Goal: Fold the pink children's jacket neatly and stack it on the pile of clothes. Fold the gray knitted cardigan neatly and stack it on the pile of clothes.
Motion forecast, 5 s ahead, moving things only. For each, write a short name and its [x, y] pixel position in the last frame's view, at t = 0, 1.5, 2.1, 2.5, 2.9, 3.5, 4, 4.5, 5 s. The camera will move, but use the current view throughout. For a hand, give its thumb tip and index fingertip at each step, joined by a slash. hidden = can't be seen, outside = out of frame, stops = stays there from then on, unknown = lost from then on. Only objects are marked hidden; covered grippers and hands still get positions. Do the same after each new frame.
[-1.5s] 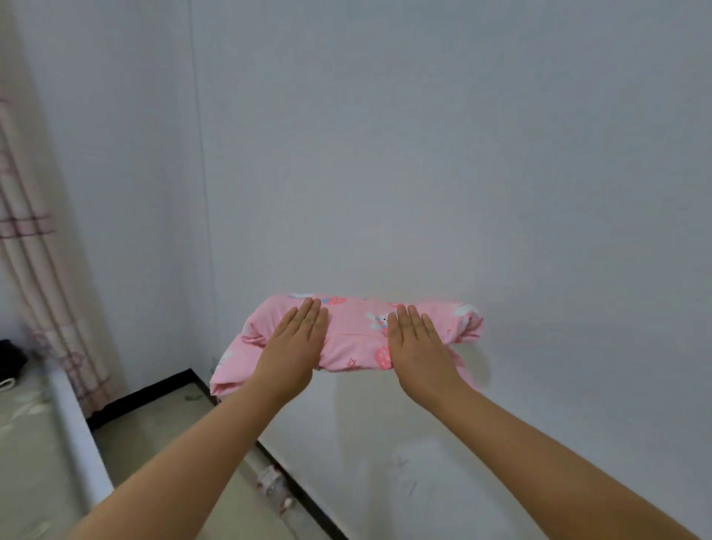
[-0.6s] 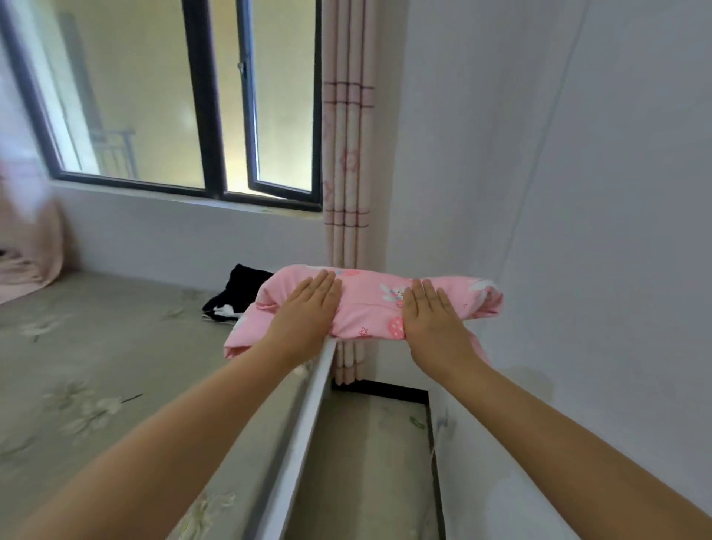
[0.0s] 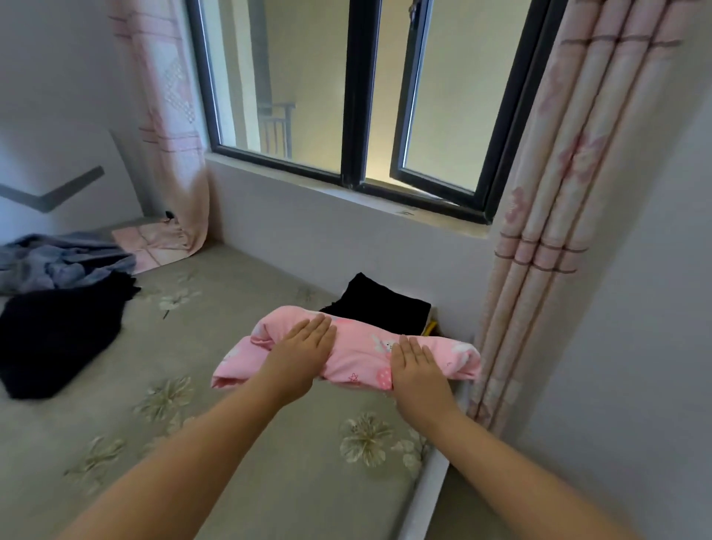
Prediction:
pink children's jacket: [356, 352] [381, 303] [385, 302] [385, 302] hidden hidden hidden hidden hidden
left hand: [309, 353]/[335, 313] [381, 300]/[358, 300] [366, 313]/[359, 301] [303, 360]/[296, 346] outside unknown
right hand: [415, 435]/[410, 383] [388, 310]/[390, 308] [388, 304]/[388, 292] [342, 340]/[333, 321] outside unknown

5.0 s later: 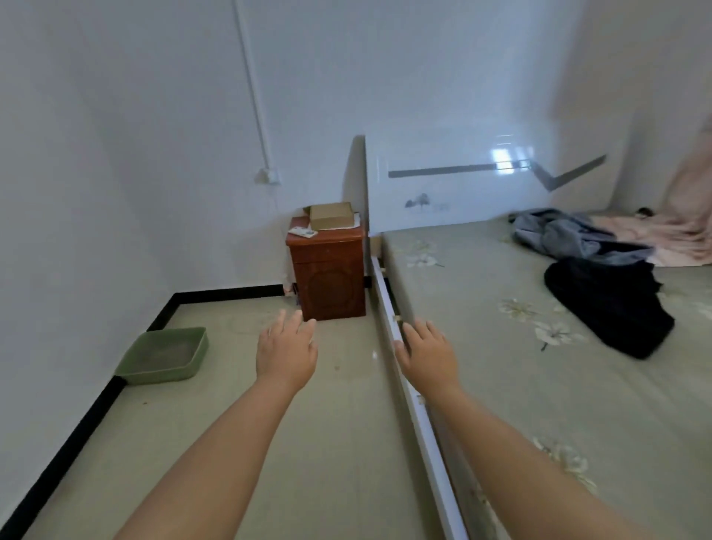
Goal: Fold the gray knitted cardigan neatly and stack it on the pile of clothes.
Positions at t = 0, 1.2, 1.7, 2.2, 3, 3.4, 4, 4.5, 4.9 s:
gray knitted cardigan: [573, 237] [573, 237] [573, 237] [565, 245] [486, 287] [475, 314] [477, 302] [484, 329] [485, 309]
left hand: [313, 336]/[312, 314] [470, 208]/[473, 206] [479, 244]/[481, 243] [476, 251]/[478, 251] [460, 272]/[467, 272] [469, 277]/[482, 273] [461, 257]/[465, 260] [503, 276]/[506, 270] [498, 251]/[494, 254]
right hand: [397, 341]/[403, 322] [522, 222]/[534, 222] [516, 244]/[526, 246] [517, 243]/[516, 246] [458, 303]/[458, 309] [479, 305]/[494, 304] [513, 314]/[520, 324] [543, 306]/[558, 306] [537, 289]/[535, 290]

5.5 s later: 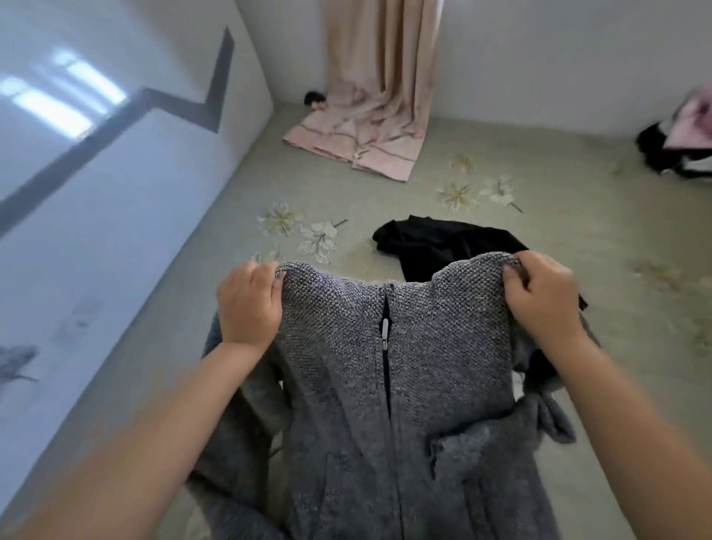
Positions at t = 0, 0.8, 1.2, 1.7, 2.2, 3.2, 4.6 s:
gray knitted cardigan: [389, 406] [349, 354] [357, 376] [372, 472] [361, 437] [275, 401] [359, 376]
left hand: [277, 273]/[271, 279] [337, 491]/[320, 434] [298, 465]/[321, 436] outside [327, 525]/[325, 488] [145, 474]/[144, 468] [298, 369]/[291, 343]
right hand: [509, 265]/[513, 279] [448, 443]/[474, 413] [466, 450]/[467, 435] outside [431, 439]/[422, 407] [281, 404]/[282, 375] [419, 345]/[411, 324]

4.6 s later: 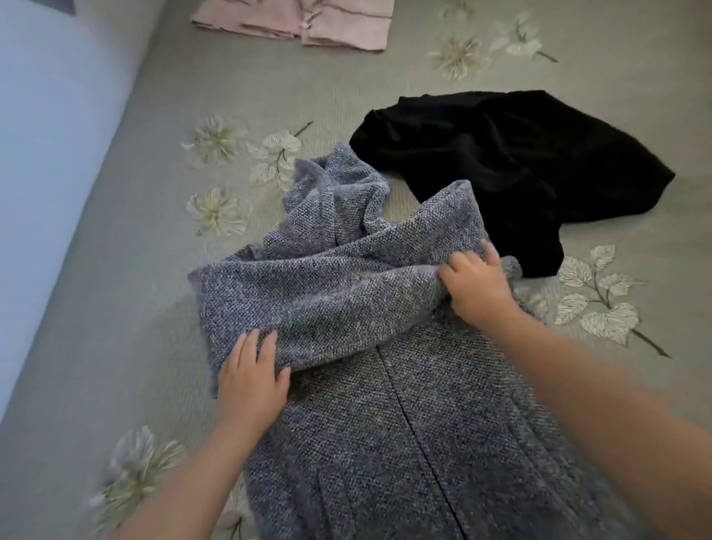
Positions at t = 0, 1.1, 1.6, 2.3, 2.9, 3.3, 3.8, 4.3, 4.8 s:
gray knitted cardigan: [384, 362] [349, 305] [334, 299] [383, 367] [388, 362] [361, 359] [378, 371] [388, 378] [393, 410]
left hand: [286, 357]/[267, 319] [282, 300]/[270, 306] [277, 293]/[269, 308] [328, 321]/[285, 314] [356, 342]/[344, 359] [310, 317]/[275, 332] [335, 316]/[264, 316] [336, 377]/[287, 333] [389, 446]/[367, 391]
right hand: [457, 284]/[439, 256] [347, 182]/[382, 158] [330, 131]/[320, 117] [425, 315]/[434, 299] [411, 298]/[416, 293] [426, 268]/[415, 240] [408, 345]/[433, 307] [419, 360]/[440, 311] [467, 465]/[434, 417]

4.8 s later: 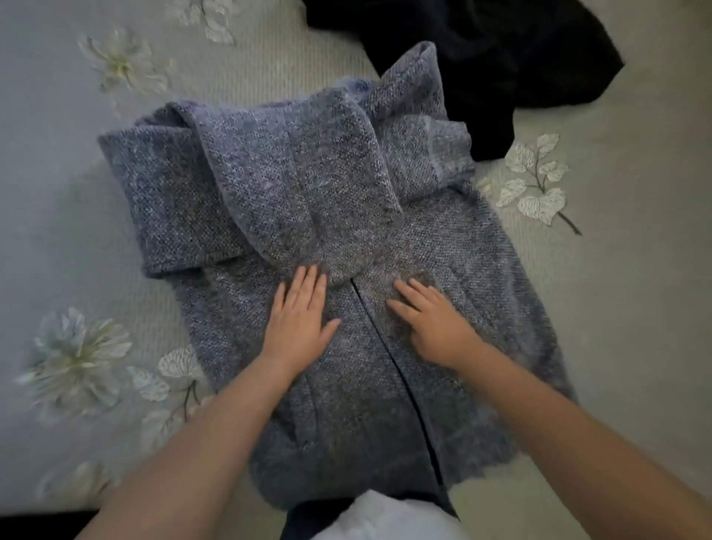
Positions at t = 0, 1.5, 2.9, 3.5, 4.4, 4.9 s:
gray knitted cardigan: [345, 284] [401, 330] [431, 513] [385, 310] [355, 295] [355, 346]
left hand: [340, 314]/[320, 267] [401, 447]/[390, 416] outside [273, 204]/[254, 159] [298, 239]/[290, 184] [276, 304]/[293, 267]
right hand: [409, 326]/[383, 289] [634, 398]/[572, 380] [631, 471]/[595, 404] [476, 211]/[478, 147] [381, 236]/[387, 185] [413, 313]/[412, 267]

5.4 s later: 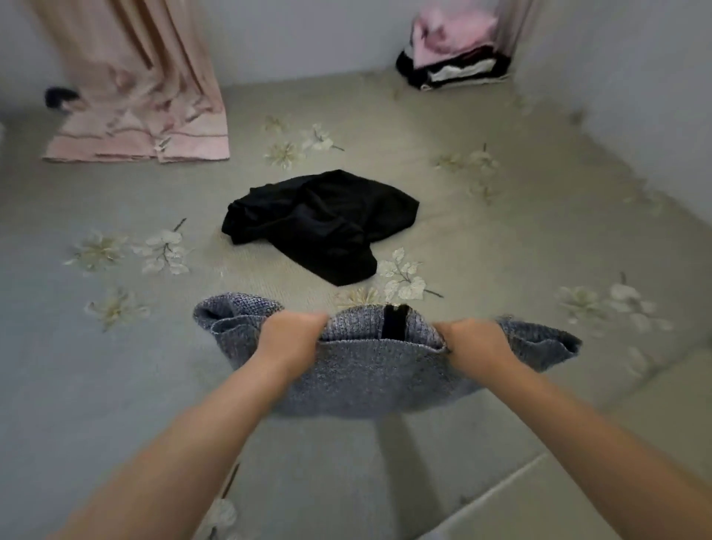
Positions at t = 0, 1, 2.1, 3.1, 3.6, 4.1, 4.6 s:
gray knitted cardigan: [384, 362] outside outside outside outside outside outside

